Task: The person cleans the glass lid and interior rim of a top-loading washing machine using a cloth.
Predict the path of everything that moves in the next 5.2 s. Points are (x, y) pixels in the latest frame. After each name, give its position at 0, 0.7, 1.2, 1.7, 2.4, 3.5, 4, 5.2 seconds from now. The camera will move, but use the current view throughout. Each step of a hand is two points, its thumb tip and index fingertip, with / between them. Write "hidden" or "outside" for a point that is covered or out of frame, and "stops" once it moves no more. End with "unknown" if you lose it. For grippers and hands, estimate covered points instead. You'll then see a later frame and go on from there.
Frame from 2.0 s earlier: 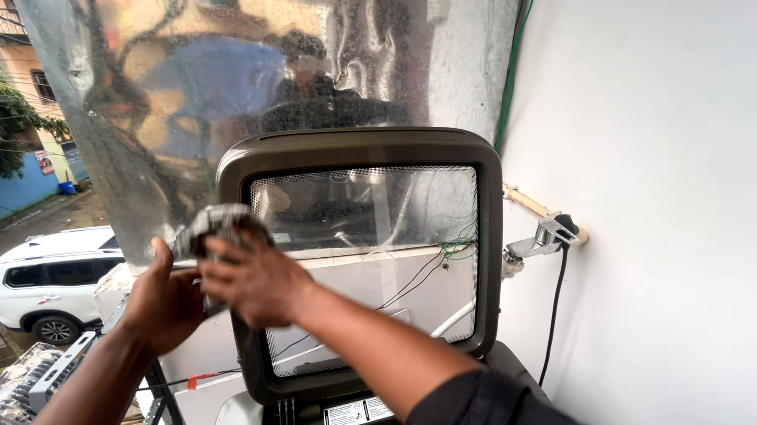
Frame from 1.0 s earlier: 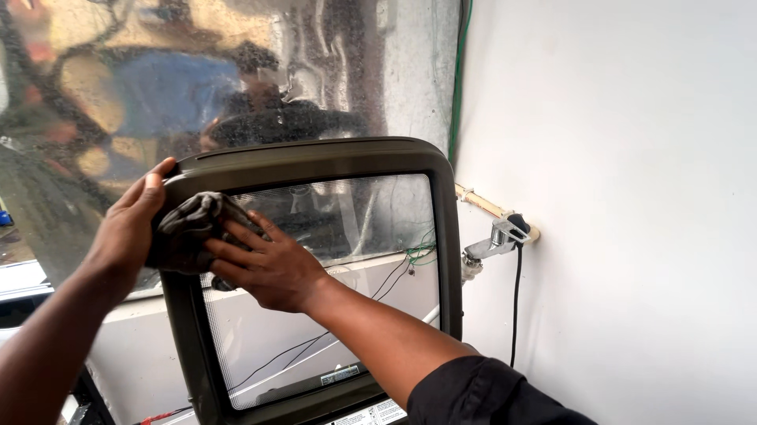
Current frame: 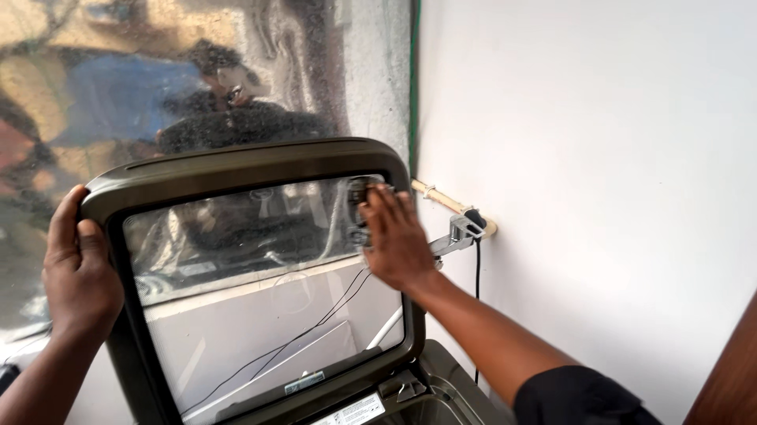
grey cleaning cloth: (364, 208) (294, 225) (172, 272) (351, 225) (218, 289) (380, 272) (230, 356) (233, 405)
left hand: (87, 220)/(78, 189) (106, 254)/(75, 223) (97, 261)/(68, 225) (110, 266)/(76, 238) (123, 298)/(95, 272) (126, 322)/(126, 313) (123, 344)/(124, 332) (151, 371)/(140, 353)
right hand: (359, 246)/(361, 203) (246, 270)/(262, 218) (167, 344)/(146, 296) (329, 278)/(333, 232) (191, 363)/(185, 311) (342, 314)/(356, 276) outside/(201, 387) outside

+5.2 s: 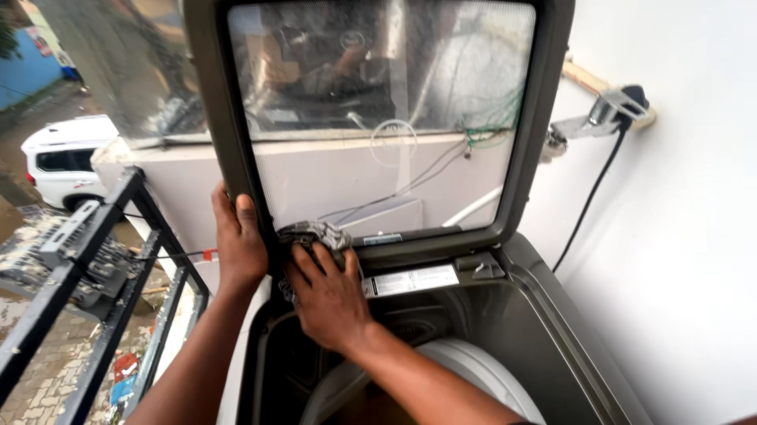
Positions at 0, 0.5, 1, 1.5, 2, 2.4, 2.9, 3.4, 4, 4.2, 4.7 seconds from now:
grey cleaning cloth: (312, 244) (436, 233) (339, 239) (435, 228) (359, 221) (437, 228) (379, 227) (462, 229) (420, 234) (466, 231) (369, 264)
left hand: (243, 195)/(234, 177) (245, 198)/(232, 178) (240, 198)/(228, 179) (240, 195)/(226, 175) (240, 194)/(227, 173) (241, 192)/(225, 172) (243, 192)/(230, 173) (239, 191)/(225, 173) (238, 201)/(233, 180) (256, 219)/(243, 205) (300, 335)/(284, 290)
right hand: (304, 294)/(290, 258) (414, 278)/(414, 247) (322, 288)/(323, 251) (422, 267)/(411, 242) (350, 268)/(341, 237) (425, 264)/(415, 239) (365, 270)/(358, 241) (437, 255)/(438, 229) (402, 277)/(400, 248) (439, 261)/(445, 231) (368, 312)/(355, 281)

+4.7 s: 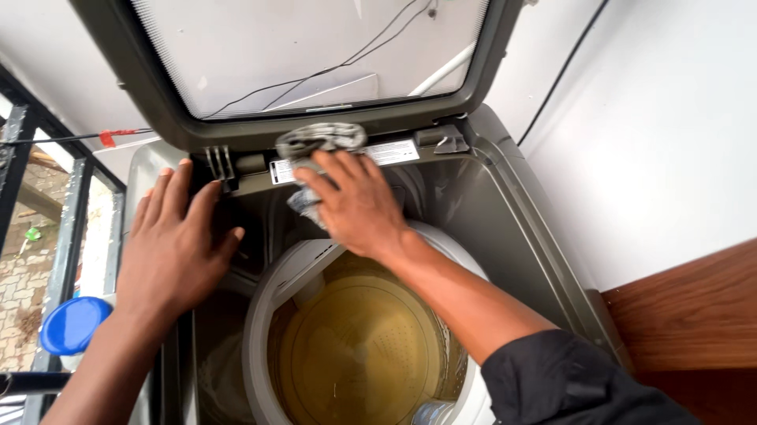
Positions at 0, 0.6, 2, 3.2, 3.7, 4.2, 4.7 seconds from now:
grey cleaning cloth: (317, 149) (333, 144) (357, 153) (328, 161) (401, 150) (304, 166) (374, 155)
left hand: (236, 231)/(209, 179) (232, 227)/(214, 196) (239, 245)/(222, 186) (237, 243)/(225, 189) stops
right hand: (319, 205)/(301, 169) (331, 197)/(310, 161) (368, 196)/(338, 161) (351, 190)/(314, 167) (401, 190)/(393, 153) (333, 203)/(288, 172) (390, 195)/(360, 160)

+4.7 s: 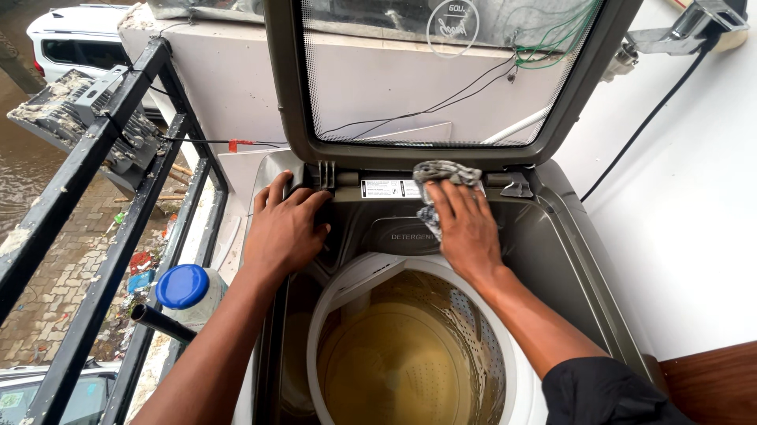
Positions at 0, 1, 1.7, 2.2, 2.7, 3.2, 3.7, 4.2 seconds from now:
grey cleaning cloth: (445, 182) (436, 183) (434, 184) (368, 184) (415, 182) (512, 176) (535, 191) (534, 187)
right hand: (453, 218)/(433, 184) (449, 222)/(417, 188) (427, 221)/(415, 187) (372, 226)/(348, 192) (421, 220)/(396, 189) (525, 200)/(524, 161) (548, 186)/(556, 161) (529, 188)/(546, 167)

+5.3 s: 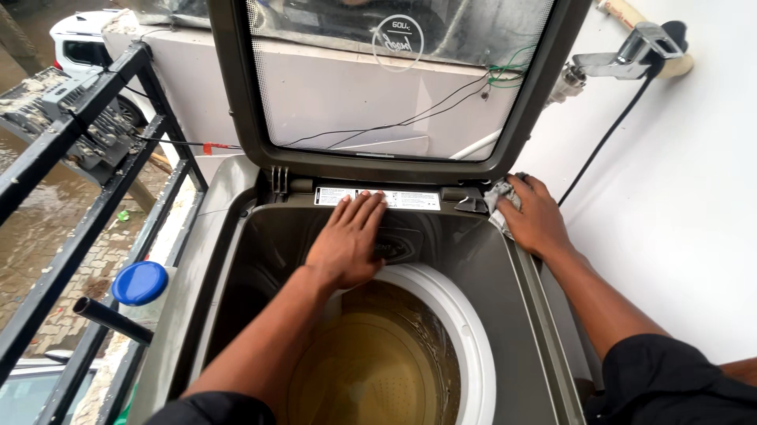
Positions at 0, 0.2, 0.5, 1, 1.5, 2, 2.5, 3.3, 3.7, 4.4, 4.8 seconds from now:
grey cleaning cloth: (503, 198) (495, 200) (498, 201) (514, 240) (530, 293) (498, 226) (519, 285) (512, 251) (545, 338) (521, 284) (555, 356)
left hand: (384, 261)/(381, 198) (396, 270)/(382, 204) (395, 270)/(383, 202) (398, 267)/(382, 200) (437, 287)/(460, 236) (473, 300)/(482, 239) (477, 308)/(489, 235) (534, 363)/(500, 290) (533, 372)/(509, 292) (534, 364)/(503, 289) (530, 369)/(500, 299)
right hand: (502, 201)/(512, 176) (492, 199)/(503, 178) (495, 210)/(503, 183) (513, 255)/(517, 219) (527, 301)/(536, 267) (502, 234)/(505, 202) (520, 295)/(523, 261) (516, 259)/(514, 226) (553, 347)/(546, 305) (524, 296)/(519, 260) (552, 380)/(544, 339)

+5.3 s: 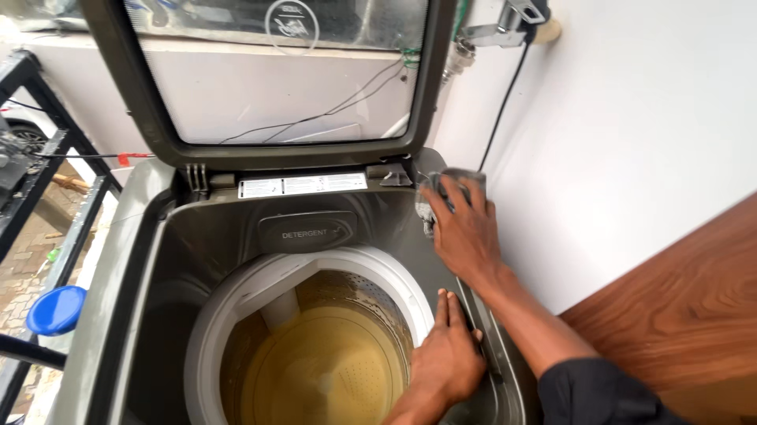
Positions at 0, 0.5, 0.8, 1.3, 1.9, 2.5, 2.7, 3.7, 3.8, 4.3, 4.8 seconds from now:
grey cleaning cloth: (447, 192) (449, 239) (465, 309) (427, 269) (432, 272) outside outside (407, 412) outside outside outside
left hand: (473, 334)/(443, 293) (471, 339)/(455, 311) (491, 407)/(464, 359) (482, 414)/(471, 394) outside outside outside outside outside (149, 392)/(149, 352) (144, 352)/(111, 313)
right hand: (440, 226)/(427, 193) (442, 279)/(432, 231) (471, 343)/(451, 296) (429, 308)/(414, 287) (434, 315)/(425, 298) outside/(411, 407) outside (402, 419)/(405, 397) outside/(382, 410) outside outside

